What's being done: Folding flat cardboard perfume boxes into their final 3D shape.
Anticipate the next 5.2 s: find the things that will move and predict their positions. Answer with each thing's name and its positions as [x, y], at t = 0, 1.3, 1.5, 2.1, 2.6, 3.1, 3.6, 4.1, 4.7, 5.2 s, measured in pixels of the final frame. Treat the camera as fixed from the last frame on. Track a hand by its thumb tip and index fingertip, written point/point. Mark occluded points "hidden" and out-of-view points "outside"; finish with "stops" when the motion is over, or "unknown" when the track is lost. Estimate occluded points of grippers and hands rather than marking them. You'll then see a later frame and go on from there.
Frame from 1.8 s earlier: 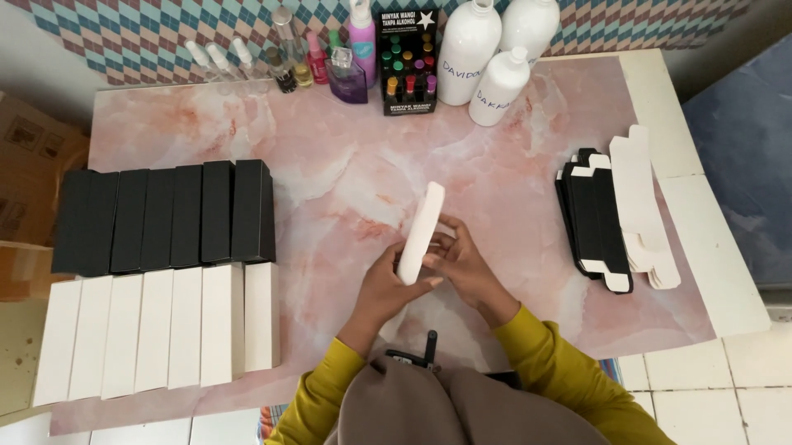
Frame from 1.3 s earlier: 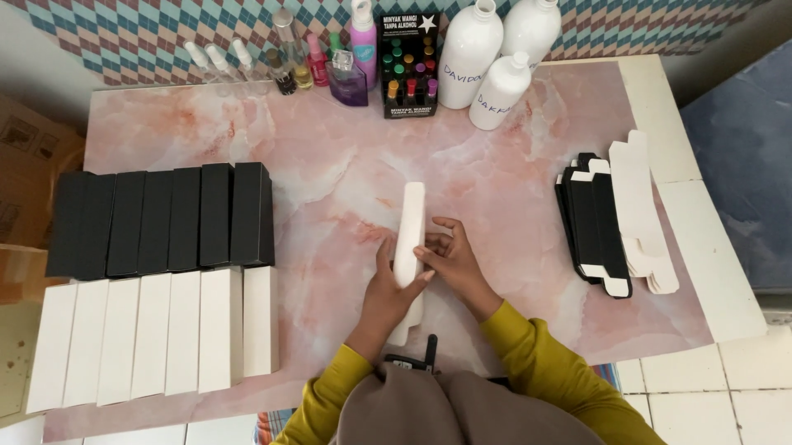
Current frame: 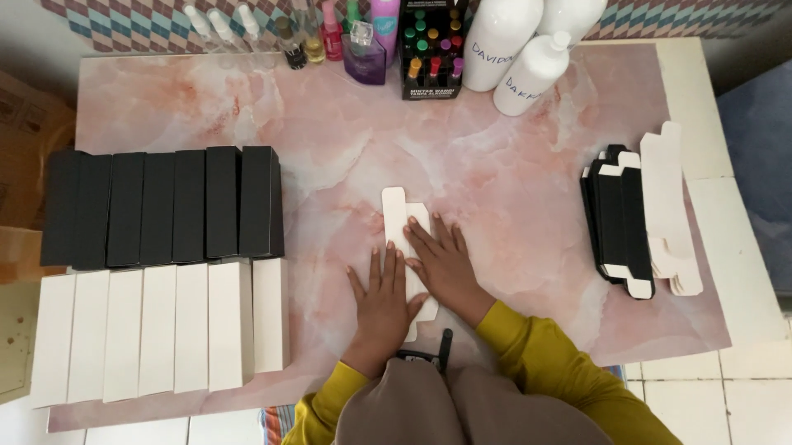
white cardboard perfume box: [407, 253] [409, 256] [410, 257] [410, 257] [405, 261] [405, 256] [406, 251] [406, 251] [423, 259] [410, 255]
left hand: [426, 295]/[400, 253] [421, 286]/[412, 254] [423, 287]/[412, 255] [424, 286]/[405, 256] [415, 318]/[409, 285] [418, 319]/[411, 285] [418, 317]/[410, 285] [417, 315]/[410, 284] [431, 328]/[409, 282] [418, 308]/[393, 266]
right hand: [406, 259]/[405, 229] [426, 249]/[447, 205] [426, 210]/[446, 170] [399, 208]/[426, 163] [389, 249]/[409, 197] [376, 211]/[407, 155] [415, 280]/[440, 232] [419, 208]/[439, 168] [422, 318]/[446, 259] [422, 299]/[413, 272]

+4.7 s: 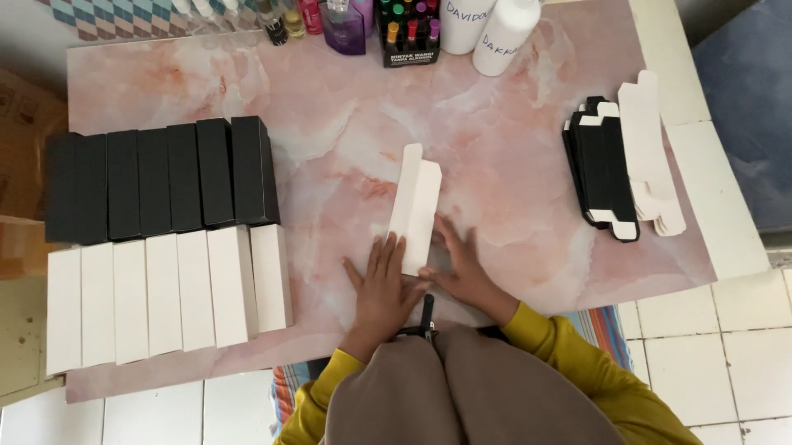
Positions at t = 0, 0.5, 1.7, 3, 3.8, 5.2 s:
left hand: [426, 283]/[402, 240] [412, 265]/[385, 227] [428, 267]/[409, 225] [429, 272]/[406, 228] [415, 264]/[390, 227] [422, 264]/[395, 226]
right hand: [416, 271]/[435, 214] [416, 255]/[404, 230] [423, 245]/[445, 221] [436, 267]/[438, 239] [408, 242]/[416, 230] [416, 171]/[435, 151]

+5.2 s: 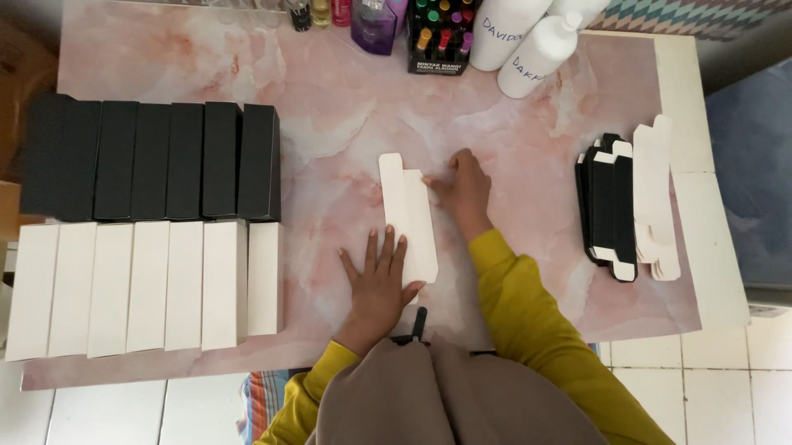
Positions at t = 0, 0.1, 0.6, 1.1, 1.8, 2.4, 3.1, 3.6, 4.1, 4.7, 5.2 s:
white cardboard perfume box: [408, 226] [408, 227] [409, 224] [398, 227] [394, 214] [399, 219] [398, 225] [402, 228] [406, 219] [415, 219] [405, 222]
left hand: [424, 281]/[402, 238] [424, 281]/[402, 237] [427, 280]/[401, 236] [410, 272]/[386, 232] [415, 261]/[391, 221] [418, 257]/[390, 218] [418, 261]/[391, 221] [417, 251]/[389, 211] [416, 206]/[410, 168] [413, 165]/[409, 148] [409, 166]/[412, 162]
right hand: [428, 183]/[451, 166] [426, 182]/[449, 165] [438, 292]/[451, 253] [429, 249]/[427, 236] [397, 226]/[403, 215] [404, 172]/[416, 170] [418, 211]/[421, 203] [422, 210]/[416, 196] [431, 180]/[452, 144] [420, 177]/[424, 163] [417, 186]/[419, 169]

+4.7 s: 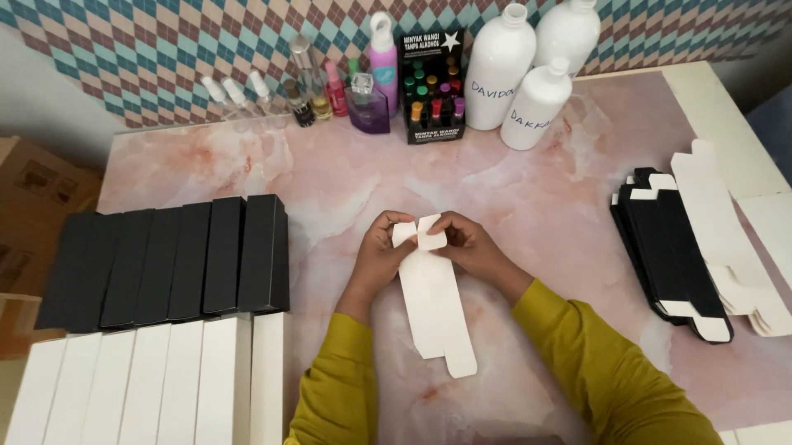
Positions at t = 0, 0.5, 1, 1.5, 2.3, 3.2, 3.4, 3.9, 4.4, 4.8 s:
white cardboard perfume box: [432, 297] [421, 302] [428, 294] [425, 293] [437, 294] [435, 283] [435, 276] [436, 279] [434, 282] [430, 285]
right hand: [432, 250]/[434, 233] [429, 260]/[428, 241] [427, 248]/[428, 233] [430, 239]/[431, 215] [442, 222]/[439, 235] [452, 213]/[440, 226] [433, 245]/[425, 208] [436, 234]/[440, 210] [432, 235]/[434, 211] [434, 232]/[435, 219]

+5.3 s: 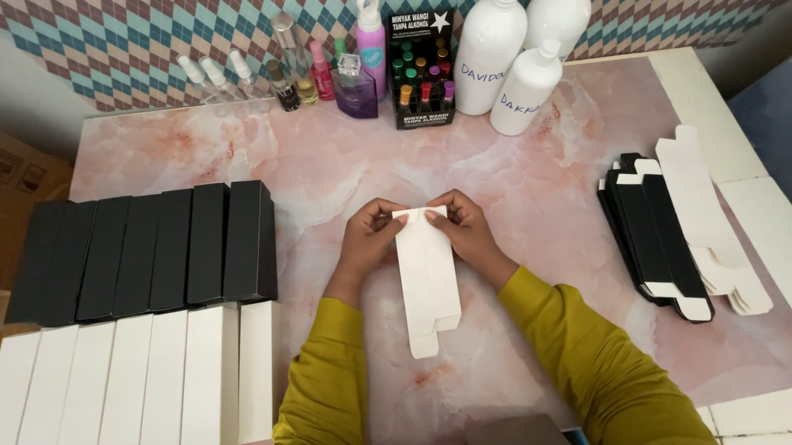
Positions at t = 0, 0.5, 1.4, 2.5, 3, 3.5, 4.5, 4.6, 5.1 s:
white cardboard perfume box: [427, 273] [428, 277] [425, 258] [435, 193] [384, 225] [405, 258] [407, 264] [408, 264] [418, 265]
left hand: [411, 223]/[409, 214] [414, 219]/[409, 205] [405, 208]/[405, 193] [401, 223]/[398, 200] [366, 196]/[355, 182] [411, 228]/[400, 212] [410, 221]/[412, 211] [408, 219]/[404, 197] [411, 217]/[411, 211]
right hand: [429, 216]/[429, 204] [428, 220]/[434, 213] [437, 203]/[448, 200] [495, 184]/[502, 178] [444, 212]/[421, 218] [415, 227]/[422, 194] [422, 220]/[421, 207] stops

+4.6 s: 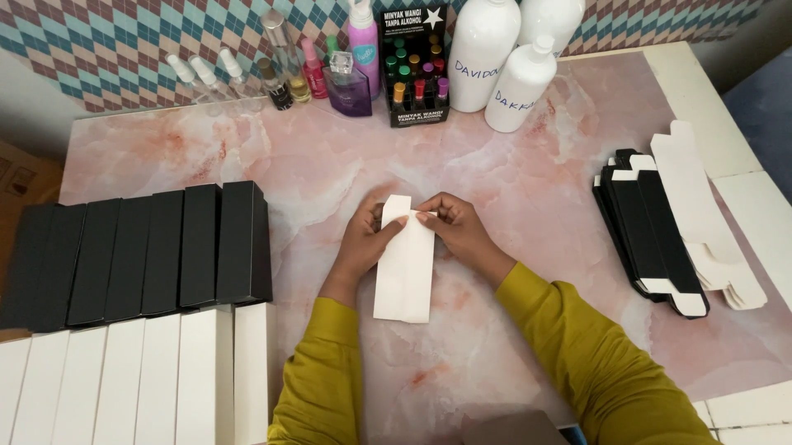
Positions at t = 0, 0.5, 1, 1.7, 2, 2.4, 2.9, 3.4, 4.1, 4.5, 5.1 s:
white cardboard perfume box: [405, 263] [415, 264] [415, 271] [406, 267] [411, 226] [417, 232] [422, 232] [410, 202] [403, 216] [412, 221] [438, 211]
left hand: [405, 218]/[400, 195] [407, 216]/[408, 210] [405, 219]/[405, 218] [384, 199]/[389, 215] [402, 210]/[380, 178] [424, 247]/[406, 185] [421, 230]/[422, 205] [416, 219]/[405, 200] [415, 238]/[402, 205] [426, 239]/[415, 207] [414, 258]/[407, 212]
right hand: [419, 215]/[416, 209] [422, 214]/[419, 207] [420, 218]/[421, 216] [429, 206]/[433, 214] [439, 194]/[446, 192] [424, 221]/[423, 198] [420, 213]/[431, 195] [419, 214]/[428, 210] [416, 232]/[416, 210] [434, 223]/[425, 203] [416, 240]/[447, 199]

